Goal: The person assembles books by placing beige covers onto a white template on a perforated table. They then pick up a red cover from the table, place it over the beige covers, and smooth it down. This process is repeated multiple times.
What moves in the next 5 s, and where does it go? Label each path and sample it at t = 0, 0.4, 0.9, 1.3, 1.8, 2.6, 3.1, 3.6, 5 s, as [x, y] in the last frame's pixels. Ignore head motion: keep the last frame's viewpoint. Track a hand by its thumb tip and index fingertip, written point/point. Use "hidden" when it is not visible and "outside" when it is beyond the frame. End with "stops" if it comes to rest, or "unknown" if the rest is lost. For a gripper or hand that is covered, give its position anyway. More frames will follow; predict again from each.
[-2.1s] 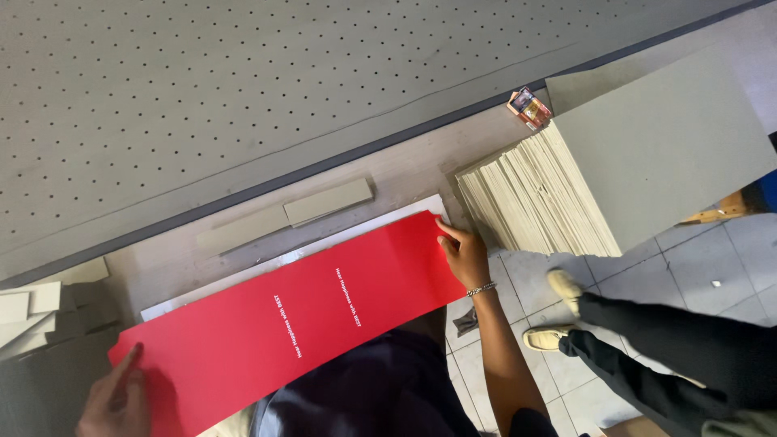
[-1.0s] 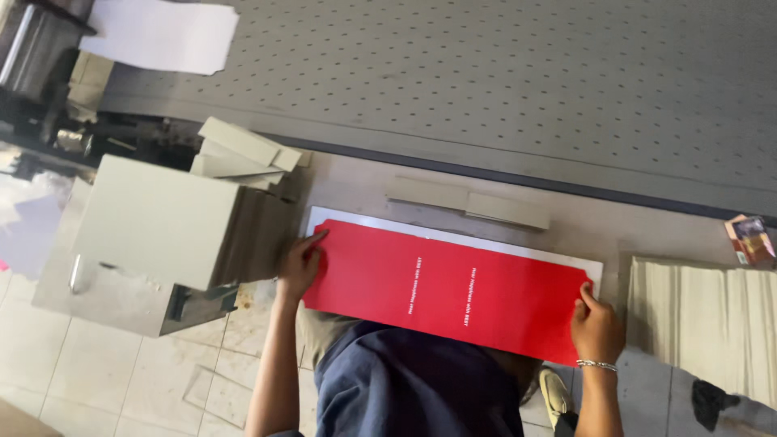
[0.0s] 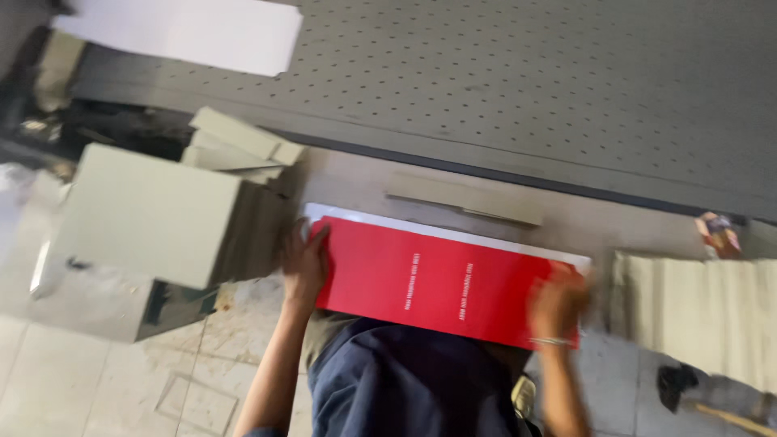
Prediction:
red cover sheet with white back: [442, 284] [443, 282] [444, 286] [440, 288] [445, 284] [457, 251] [483, 137] [471, 93] outside
left hand: [323, 249]/[326, 228] [323, 250]/[326, 224] [442, 272]/[425, 248] [366, 244]/[347, 213] [425, 322]/[437, 290] [307, 236]/[307, 226] [323, 84]/[306, 75] [394, 140]/[397, 113] unknown
right hand: [534, 283]/[554, 261] [485, 278]/[508, 250] [525, 275]/[560, 256] [369, 281]/[378, 245] [454, 326]/[457, 289] [598, 290]/[602, 281] [637, 143]/[655, 144] [536, 161]/[559, 136] outside

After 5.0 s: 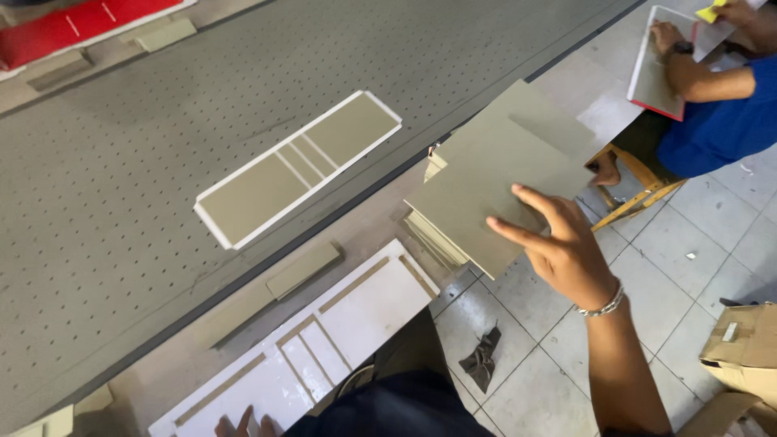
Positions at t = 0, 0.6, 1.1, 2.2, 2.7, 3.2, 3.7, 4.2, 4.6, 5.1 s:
large beige board: [498, 188] [383, 309] [379, 311] [382, 303] [379, 309] [375, 311] stops
large beige board: hidden hidden outside outside outside [241, 425] stops
narrow beige spine strip: hidden hidden hidden hidden hidden [244, 305] [244, 305] [229, 306] [296, 366] [299, 364]
narrow beige spine strip: hidden hidden hidden hidden hidden [288, 271] [288, 271] [291, 273] [323, 350] [325, 348]
right hand: [531, 229]/[490, 223] [390, 343]/[365, 346] [391, 341]/[360, 348] [394, 344]/[361, 340] [391, 349]/[358, 346] [389, 348]/[355, 348] [319, 290]/[303, 271] [317, 288]/[308, 266] [329, 376]/[328, 346] [330, 367]/[321, 342]

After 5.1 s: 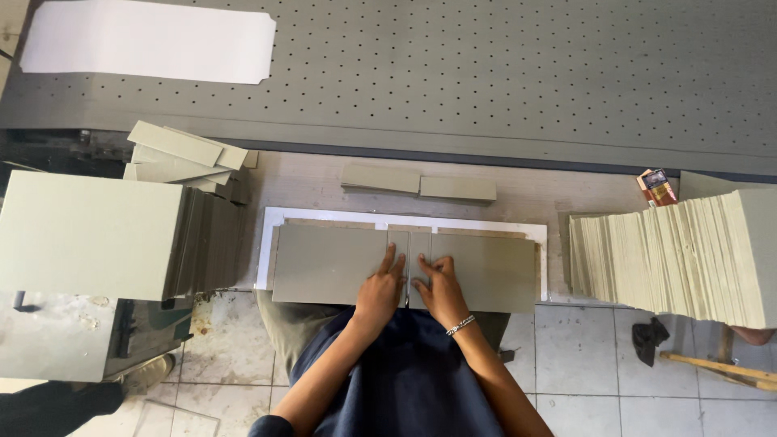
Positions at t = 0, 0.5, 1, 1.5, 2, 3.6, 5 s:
red cover sheet with white back: [148, 41] [148, 41] [148, 41] [148, 41] [148, 41] [622, 161] [406, 276]
left hand: [403, 281]/[403, 258] [402, 279]/[401, 257] [401, 272]/[402, 244] [400, 266]/[401, 242] [398, 266]/[397, 242] [305, 208]/[301, 205] [235, 253]/[257, 227]
right hand: [414, 282]/[420, 257] [418, 268]/[421, 249] [417, 268]/[424, 234] [466, 259]/[510, 221] [526, 164]/[537, 147] outside [532, 266]/[532, 250]

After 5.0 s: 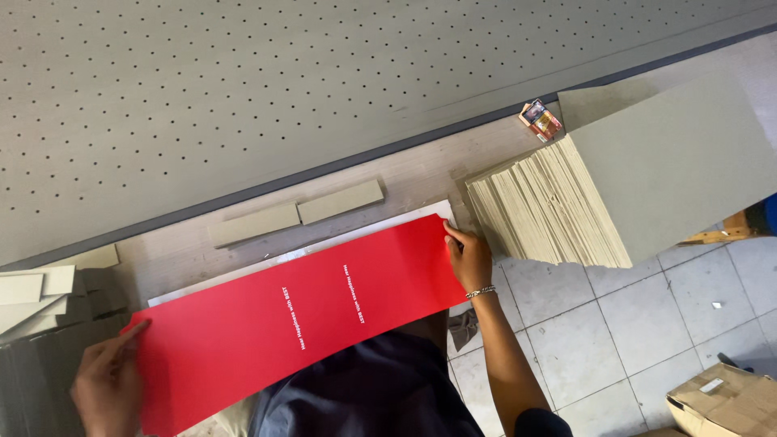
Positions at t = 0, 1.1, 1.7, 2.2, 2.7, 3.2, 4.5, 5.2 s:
red cover sheet with white back: [310, 313] [329, 303] [329, 302] [319, 300] [315, 301] [320, 300] [291, 266] [275, 115]
left hand: [125, 360]/[137, 324] [178, 329]/[183, 304] [178, 329]/[186, 302] [190, 323]/[183, 303] [185, 329]/[166, 305] [310, 289]/[290, 272] [147, 333]/[146, 327] [156, 152]/[114, 135]
right hand: [448, 238]/[444, 222] [455, 236]/[447, 225] [455, 235]/[450, 223] [432, 240]/[442, 218] [328, 271]/[330, 234] [391, 240]/[407, 207] [451, 223]/[449, 218] [376, 90]/[393, 54]

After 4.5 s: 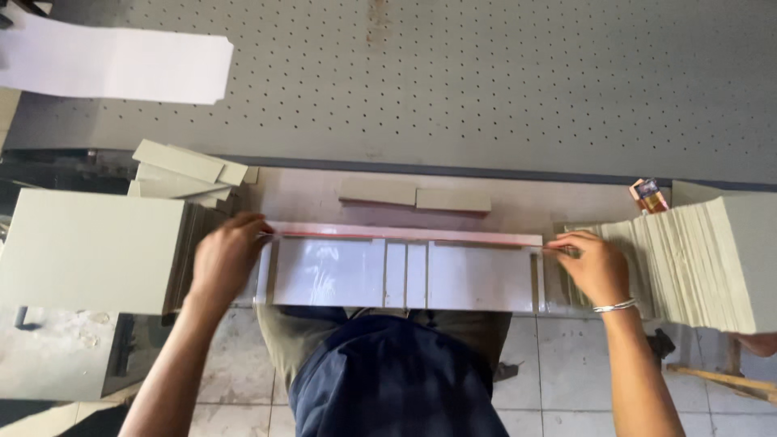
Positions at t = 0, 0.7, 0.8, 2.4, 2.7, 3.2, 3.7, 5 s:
red cover sheet with white back: [404, 235] [420, 116] [421, 107] [626, 110] stops
large beige board: hidden [484, 125] [487, 115] [684, 117] [684, 117] [684, 117] [684, 117] hidden
large beige board: hidden [353, 109] [354, 101] [558, 102] [558, 102] [558, 102] [558, 102] hidden
narrow beige spine strip: hidden [409, 116] [412, 107] [612, 108] [612, 108] [612, 108] [612, 108] hidden
narrow beige spine strip: hidden [428, 119] [431, 110] [631, 110] [631, 110] [631, 110] [631, 110] hidden
large beige board: hidden hidden hidden outside [583, 282] [480, 284] stops
large beige board: hidden hidden hidden hidden hidden [95, 243] [95, 243] [331, 294]
left hand: [270, 244]/[272, 239] [322, 111]/[298, 88] [341, 136]/[325, 114] [341, 264]/[337, 250] [338, 279]/[336, 261] [340, 275]/[339, 260] [321, 281]/[323, 259] [299, 339]/[314, 313]
right hand: [552, 254]/[552, 248] [515, 123]/[540, 100] [485, 149]/[499, 123] outside [602, 338]/[562, 311] [476, 314]/[459, 299] [479, 317]/[454, 296] [450, 312]/[453, 301]

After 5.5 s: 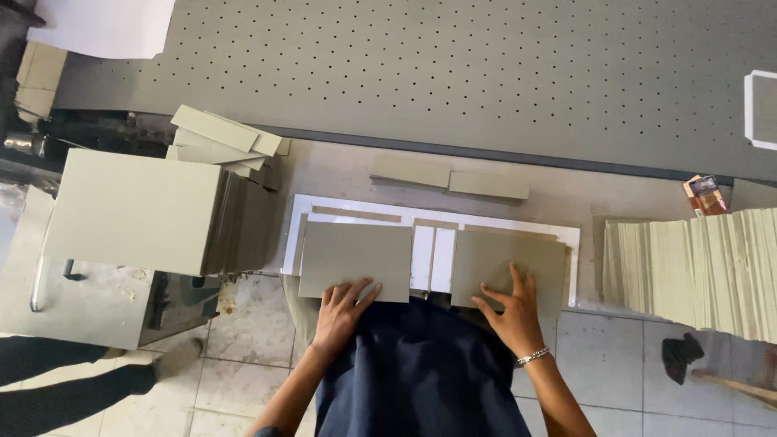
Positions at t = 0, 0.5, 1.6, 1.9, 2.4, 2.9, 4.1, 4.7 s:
red cover sheet with white back: [103, 27] [103, 27] [103, 27] [103, 27] [103, 27] [103, 27] [103, 27] [384, 49]
narrow beige spine strip: [412, 171] [412, 171] [412, 171] [416, 174] [421, 251] [420, 256] [418, 264] [418, 264]
narrow beige spine strip: [489, 185] [489, 185] [489, 185] [483, 185] [453, 257] [443, 259] [440, 265] [440, 265]
left hand: [359, 301]/[380, 287] [362, 294]/[377, 281] [401, 197]/[407, 156] [386, 178]/[400, 166] [420, 283]/[425, 253] [415, 285]/[427, 254] [420, 264]/[422, 241] [418, 263]/[423, 229]
right hand: [474, 302]/[482, 290] [478, 297]/[486, 292] [493, 212]/[501, 177] [495, 202]/[490, 178] [442, 283]/[458, 259] [436, 277]/[445, 256] [504, 134]/[525, 109] [488, 101]/[485, 61]

